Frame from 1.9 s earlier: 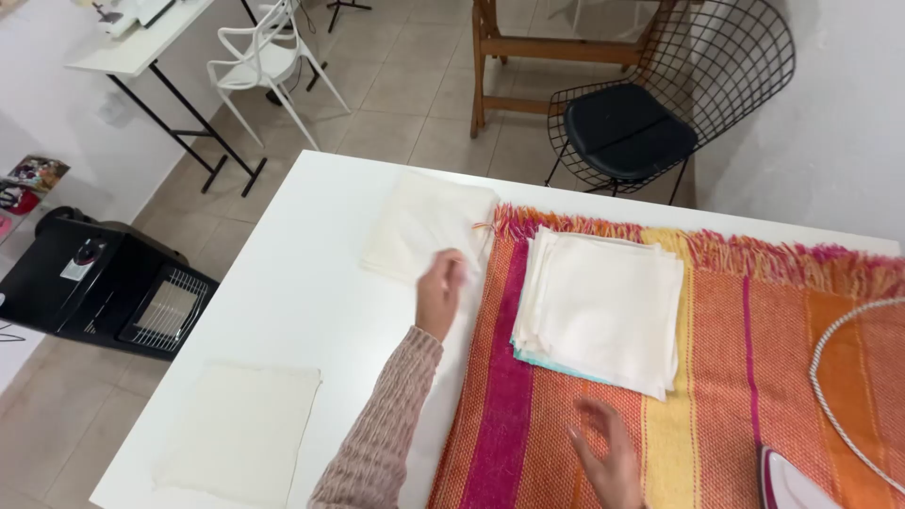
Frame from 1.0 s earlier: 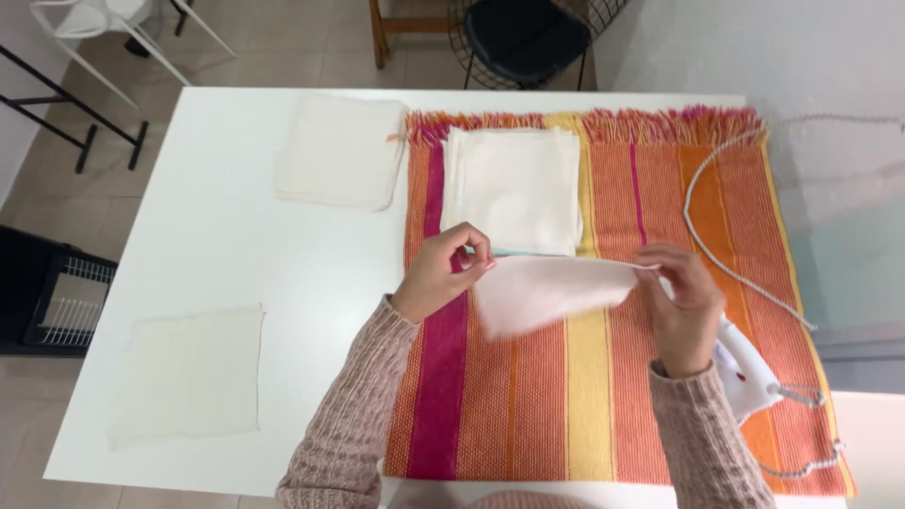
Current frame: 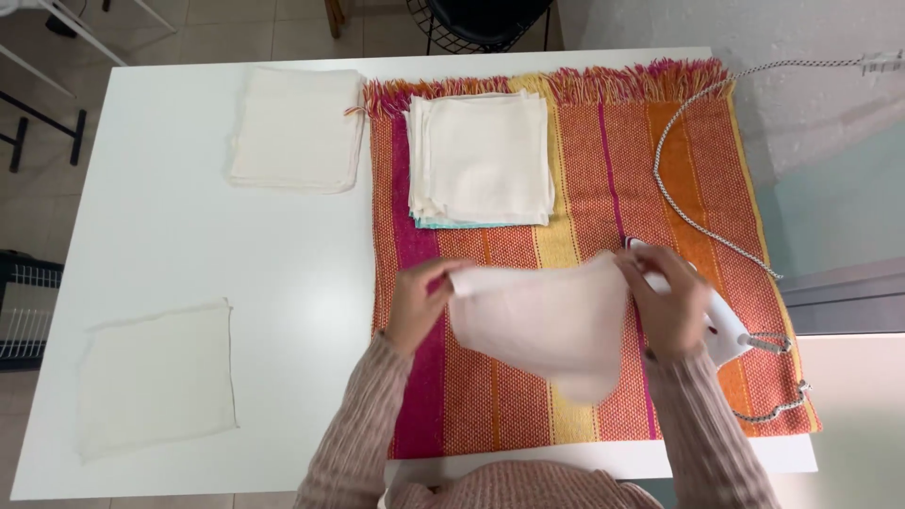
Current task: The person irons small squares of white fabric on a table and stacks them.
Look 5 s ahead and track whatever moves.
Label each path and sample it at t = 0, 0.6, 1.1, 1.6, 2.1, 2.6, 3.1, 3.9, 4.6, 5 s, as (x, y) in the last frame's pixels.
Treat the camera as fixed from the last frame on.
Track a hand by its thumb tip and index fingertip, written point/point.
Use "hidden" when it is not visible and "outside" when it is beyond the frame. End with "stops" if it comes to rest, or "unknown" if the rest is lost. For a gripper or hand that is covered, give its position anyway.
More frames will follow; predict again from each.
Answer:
thin white fabric square: (544, 322) (510, 304) (502, 327) (504, 350) (496, 343) stops
white and magenta iron: (715, 325) (715, 325) (715, 325) (715, 325) (676, 314) (491, 297) (488, 403) (489, 365) (520, 298) (546, 413)
left hand: (465, 277)/(472, 260) (456, 363)/(472, 354) (445, 390)/(434, 375) (457, 417)/(437, 396) (434, 412)/(413, 389) (387, 402)/(384, 385) (370, 395)/(371, 377) (374, 398)/(376, 379) (426, 362)/(418, 332) (410, 359)/(396, 333)
right hand: (619, 264)/(627, 251) (590, 366)/(589, 361) (569, 396)/(563, 386) (570, 430)/(570, 427) (675, 300)/(695, 319) (476, 292)/(500, 280) (471, 439)/(494, 414) (475, 383)/(504, 370) (503, 292)/(531, 288) (527, 443)/(549, 418)

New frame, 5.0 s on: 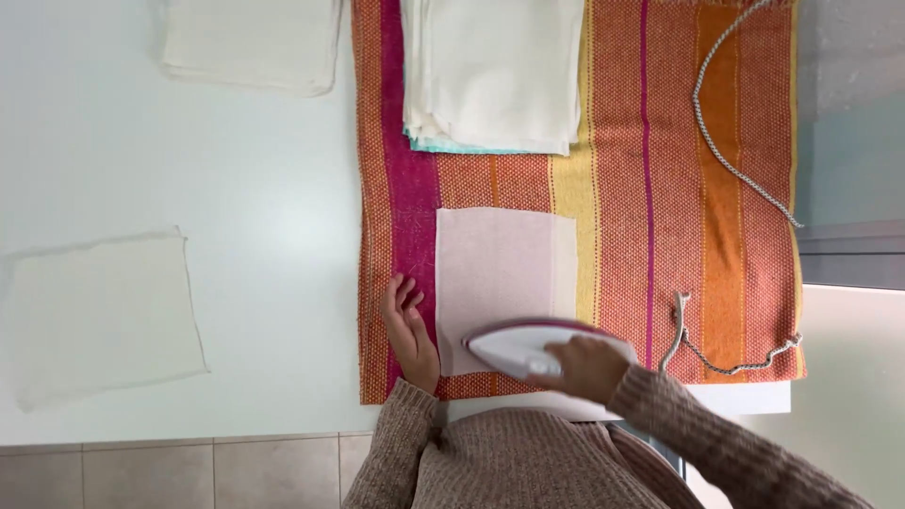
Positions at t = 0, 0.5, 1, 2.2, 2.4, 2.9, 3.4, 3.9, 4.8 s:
white and magenta iron: (552, 355) (550, 245) (544, 354) (673, 210) stops
left hand: (409, 308)/(391, 278) (411, 310)/(393, 280) (411, 309)/(395, 278) (451, 225)/(448, 218) (447, 224)/(449, 219) (442, 224)/(443, 216) (436, 224)/(440, 217) (427, 224)/(438, 217) (527, 258)/(543, 225)
right hand: (529, 383)/(549, 354) (527, 241)/(559, 234) (516, 378)/(539, 352) (512, 208)/(517, 184) (455, 229)/(447, 197) (557, 222)/(559, 210) (559, 209)/(563, 204) (563, 212)/(562, 212) (569, 226)/(562, 220)

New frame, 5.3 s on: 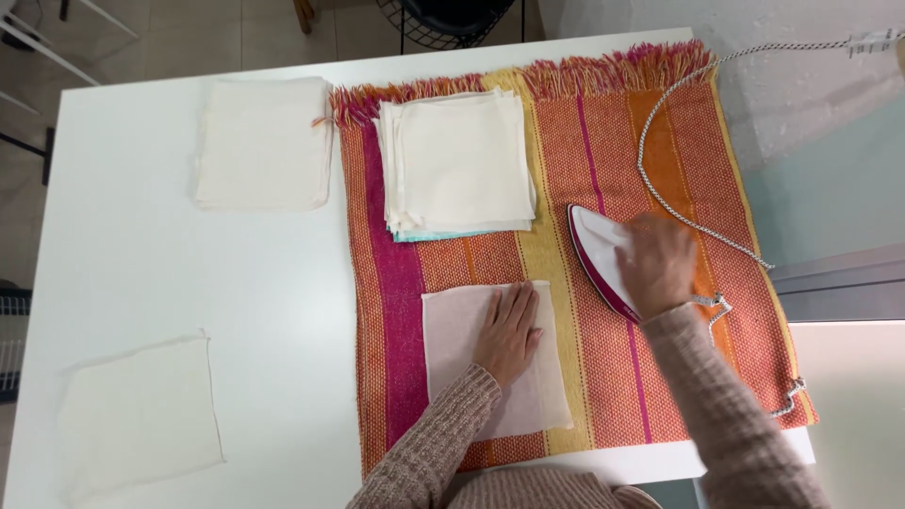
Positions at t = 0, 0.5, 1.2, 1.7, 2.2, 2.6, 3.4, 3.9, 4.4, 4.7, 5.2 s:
white and magenta iron: (624, 264) (620, 289) (592, 286) (568, 281) (541, 279) (525, 276) (466, 282) stops
left hand: (541, 331)/(536, 292) (543, 329)/(539, 291) (490, 283)/(494, 276) (476, 285)/(477, 284) (443, 290)/(446, 288) (430, 294)/(434, 290) (377, 298)/(383, 279) stops
right hand: (620, 239)/(634, 227) (608, 288)/(630, 281) (585, 294)/(600, 272) (565, 289)/(580, 272) (532, 287)/(552, 265) (514, 286)/(535, 264) (452, 288)/(474, 267) stops

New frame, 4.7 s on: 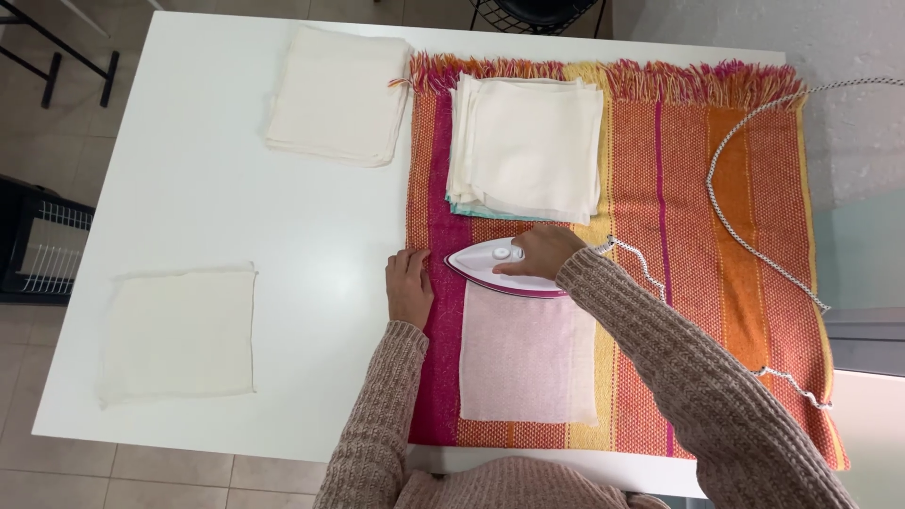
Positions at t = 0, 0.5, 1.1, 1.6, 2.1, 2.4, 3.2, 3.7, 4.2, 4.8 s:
thin white fabric square: (527, 349) (527, 349) (527, 349) (527, 349) (527, 349) (527, 349) (529, 355) (532, 355) (558, 322) (523, 308)
white and magenta iron: (513, 267) (513, 267) (508, 269) (541, 282) (609, 293) (618, 294) (673, 298) stops
left hand: (421, 270)/(431, 252) (420, 270)/(431, 253) (422, 270)/(431, 253) (480, 292)/(476, 258) (492, 301)/(474, 262) (493, 302)/(475, 264) (582, 290)/(583, 269) (592, 298)/(594, 287) (499, 359)/(492, 357) (469, 373)/(462, 359)
right hand: (499, 270)/(523, 257) (499, 271)/(523, 259) (493, 271)/(517, 258) (520, 273)/(548, 264) (593, 273)/(617, 277) (605, 280)/(628, 284) (612, 368)/(623, 359) (558, 397)/(571, 387) (560, 254)/(564, 232) (585, 395)/(583, 393)

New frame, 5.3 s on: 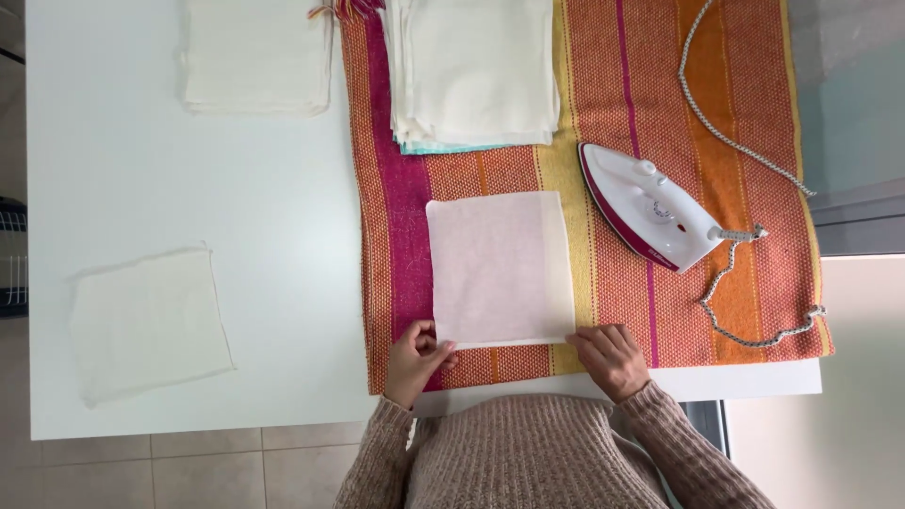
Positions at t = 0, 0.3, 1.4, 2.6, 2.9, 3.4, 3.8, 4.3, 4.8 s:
thin white fabric square: (499, 269) (501, 288) stops
white and magenta iron: (649, 208) (649, 208) (649, 208) (649, 208) (649, 208) (649, 208) (649, 208) (634, 201) (630, 220)
left hand: (451, 342)/(439, 328) (451, 356)/(436, 334) (432, 224)/(437, 214) (545, 254)/(548, 216) stops
right hand: (576, 338)/(574, 342) (570, 353)/(569, 341) (551, 212)/(553, 214) (558, 210)/(554, 210) (630, 165)/(655, 139) (592, 201)/(591, 194) (556, 203)/(559, 210) (624, 184)/(650, 175) (625, 225)/(646, 203)

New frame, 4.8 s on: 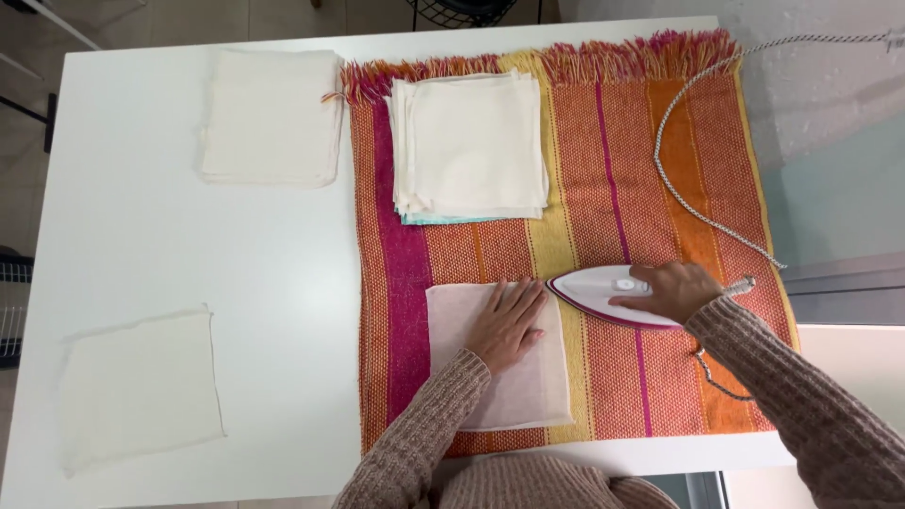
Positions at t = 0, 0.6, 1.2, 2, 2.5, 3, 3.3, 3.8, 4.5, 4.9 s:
white and magenta iron: (622, 296) (602, 280) (586, 275) (544, 273) (512, 275) (479, 278) (475, 278) (472, 284) (488, 284) (538, 278)
left hand: (542, 331)/(546, 293) (496, 289)/(505, 279) (493, 290)/(498, 284) (426, 294)/(436, 287) (420, 295)/(430, 286) (391, 309)/(387, 281) (386, 311)/(382, 287) (387, 313)/(383, 289) (432, 328)/(425, 294) (429, 329)/(424, 293)
right hand: (618, 302)/(636, 281) (601, 291)/(614, 268) (583, 289)/(600, 267) (535, 286)/(557, 265) (499, 285)/(521, 265) (464, 286)/(483, 263) (462, 286)/(477, 263) (456, 291)/(475, 270) (468, 280)/(491, 265) (516, 272)/(539, 253)

